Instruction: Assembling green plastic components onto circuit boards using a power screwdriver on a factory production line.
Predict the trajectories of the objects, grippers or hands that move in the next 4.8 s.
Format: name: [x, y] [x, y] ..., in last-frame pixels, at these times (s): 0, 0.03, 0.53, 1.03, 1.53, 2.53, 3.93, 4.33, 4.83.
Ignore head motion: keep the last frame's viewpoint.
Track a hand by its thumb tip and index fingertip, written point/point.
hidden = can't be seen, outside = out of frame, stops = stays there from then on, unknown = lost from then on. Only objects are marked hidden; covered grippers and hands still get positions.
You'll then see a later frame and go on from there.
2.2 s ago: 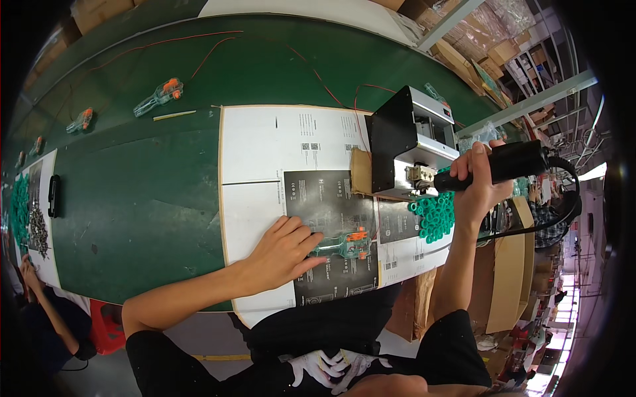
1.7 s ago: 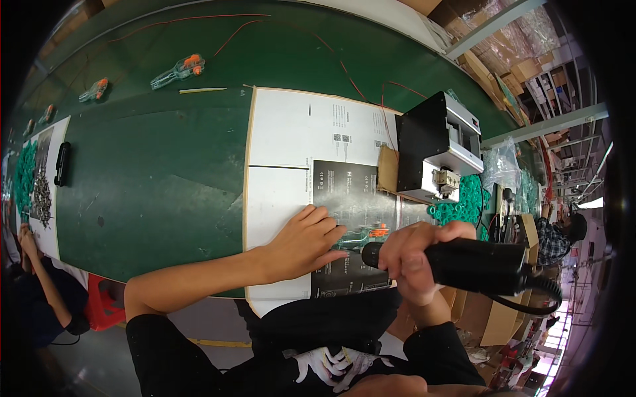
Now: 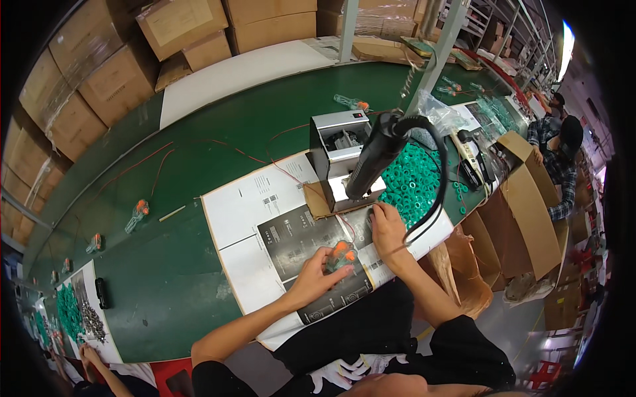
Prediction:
black power screwdriver: [376, 157] [376, 157] [376, 157] [376, 157] [376, 157] [376, 157] [376, 157] [439, 160] [403, 143]
clear green and orange assembly: [338, 258] [335, 258] [327, 253] [325, 255] [327, 254] [310, 265] [197, 171] stops
clear green and orange assembly: [351, 102] [351, 102] [351, 102] [351, 102] [351, 102] [351, 102] [351, 102] [310, 124] [279, 193]
green plastic ring: hidden hidden [365, 224] [338, 253] [336, 253] [305, 239] hidden hidden hidden
left hand: [350, 269]/[337, 257] [347, 268]/[337, 257] [337, 262]/[332, 253] [339, 265]/[332, 250] [334, 263]/[331, 249] [313, 239]/[322, 252] [232, 153]/[237, 134] [303, 127]/[305, 116] [275, 217]/[270, 207]
right hand: [375, 214]/[376, 204] [374, 215]/[375, 204] [367, 232]/[366, 222] [344, 256]/[342, 239] [356, 243]/[357, 230] [328, 253]/[331, 241] [346, 218]/[348, 172] [402, 190]/[384, 138] [368, 142]/[373, 130]

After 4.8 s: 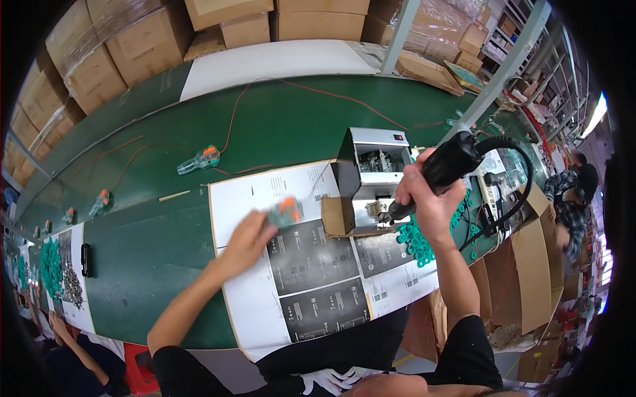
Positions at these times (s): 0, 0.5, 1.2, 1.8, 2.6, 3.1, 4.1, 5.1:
black power screwdriver: [439, 173] [401, 263] [371, 279] [455, 177] [423, 246] [373, 275] [450, 169] [341, 295]
clear green and orange assembly: [282, 214] [317, 277] [315, 278] [313, 276] [314, 278] [312, 279] [314, 279] [301, 287]
left hand: [277, 230]/[274, 217] [318, 296]/[317, 276] [315, 298]/[311, 278] [313, 294]/[309, 272] [313, 298]/[310, 276] [313, 299]/[309, 277] [313, 299]/[306, 280] [313, 300]/[303, 287]
right hand: [408, 169]/[418, 154] [372, 275]/[396, 231] [338, 281]/[363, 263] [431, 161]/[445, 143] [386, 244]/[414, 213] [333, 276]/[355, 250] [420, 156]/[432, 139] [292, 293]/[306, 275]

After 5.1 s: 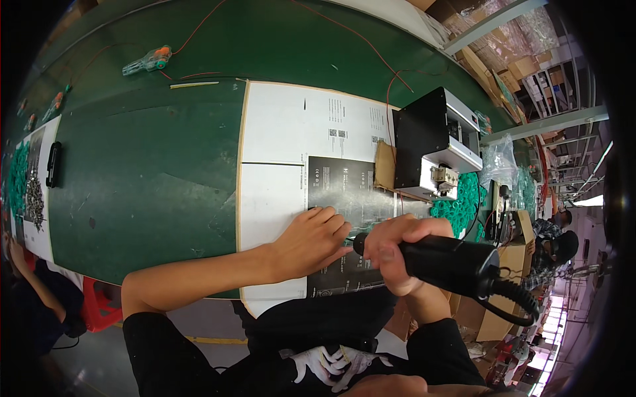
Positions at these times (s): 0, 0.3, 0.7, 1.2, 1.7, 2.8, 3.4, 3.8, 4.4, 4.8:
black power screwdriver: [432, 262] [431, 265] [505, 199] [530, 196] stops
clear green and orange assembly: [354, 236] [356, 241] [394, 241] [394, 234] [391, 236] [398, 241] [393, 234] [389, 241] [402, 231] [383, 223]
green plastic ring: hidden hidden hidden [438, 240] [400, 238] [377, 237] [364, 204] [363, 207] [371, 204] [372, 204]
left hand: [348, 251]/[342, 234] [345, 252]/[342, 234] [357, 253]/[355, 221] [373, 246]/[364, 212] [377, 247]/[366, 221] [376, 248]/[369, 220] [376, 219]/[369, 219] [377, 213]/[367, 231] [387, 220]/[370, 233] [393, 223]/[378, 233]
right hand: [377, 248]/[411, 232] [366, 247]/[401, 233] [432, 196]/[469, 156] [431, 242]/[444, 239] [400, 242]/[408, 234] [384, 243]/[388, 224] [426, 242]/[432, 235] [374, 236]/[381, 221] [376, 236]/[376, 218] [384, 232]/[380, 221]

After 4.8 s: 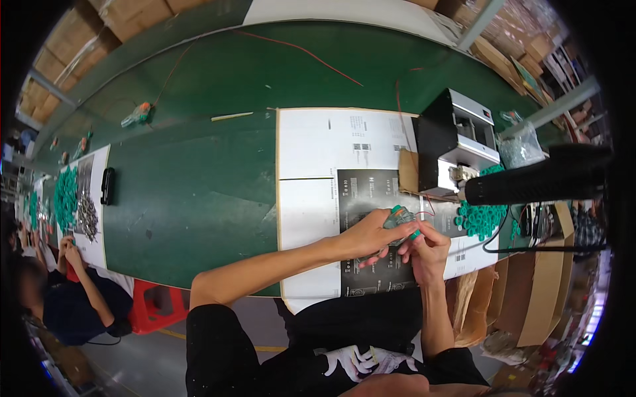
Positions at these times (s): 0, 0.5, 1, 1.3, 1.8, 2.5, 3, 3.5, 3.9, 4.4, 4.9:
clear green and orange assembly: [397, 225] [319, 68] [285, 56] stops
clear green and orange assembly: hidden [523, 126] [523, 126] [523, 126] [523, 126] [523, 126] [523, 126] [501, 115] [461, 88] [499, 88] [472, 75]
green plastic ring: [414, 234] [322, 73] [297, 68] [297, 68] [297, 68] hidden hidden hidden hidden hidden hidden
left hand: [415, 226]/[405, 237] [306, 91]/[312, 66] [325, 118]/[335, 113] [334, 123]/[341, 120] [329, 118]/[334, 118] [317, 117]/[318, 118] [324, 124]/[324, 120] [327, 121]/[325, 118] [330, 118]/[328, 115] [396, 76]/[395, 68] [395, 79]/[395, 69]
right hand: [413, 237]/[409, 227] [400, 228]/[394, 230] [392, 229]/[386, 231] [353, 214]/[354, 214] [318, 174]/[318, 175] [337, 274]/[339, 269] [486, 110]/[491, 105] [477, 107]/[489, 110] [440, 90]/[446, 85] [525, 151]/[520, 150] [517, 139]/[518, 132]

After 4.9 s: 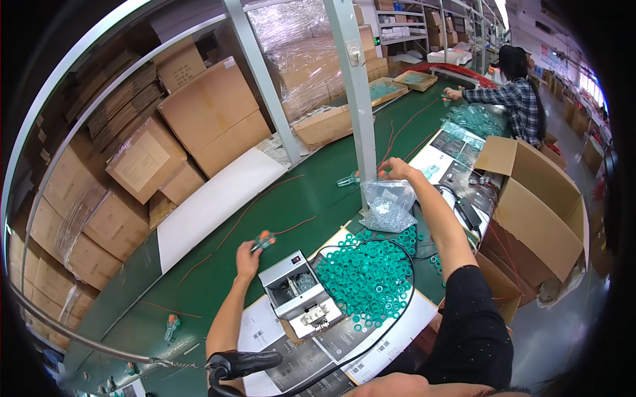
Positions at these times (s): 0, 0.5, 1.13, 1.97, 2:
clear green and orange assembly: [262, 242] [216, 337] [229, 324] [221, 329] [223, 328]
clear green and orange assembly: hidden hidden [346, 155] [341, 177] [343, 176]
left hand: [264, 251]/[258, 243] [219, 352]/[210, 346] [226, 344]/[217, 337] [217, 351]/[207, 344] [219, 350]/[209, 343]
right hand: [387, 177]/[384, 169] [368, 185]/[361, 178] [352, 158]/[343, 150] [344, 178]/[335, 165] [346, 176]/[336, 162]

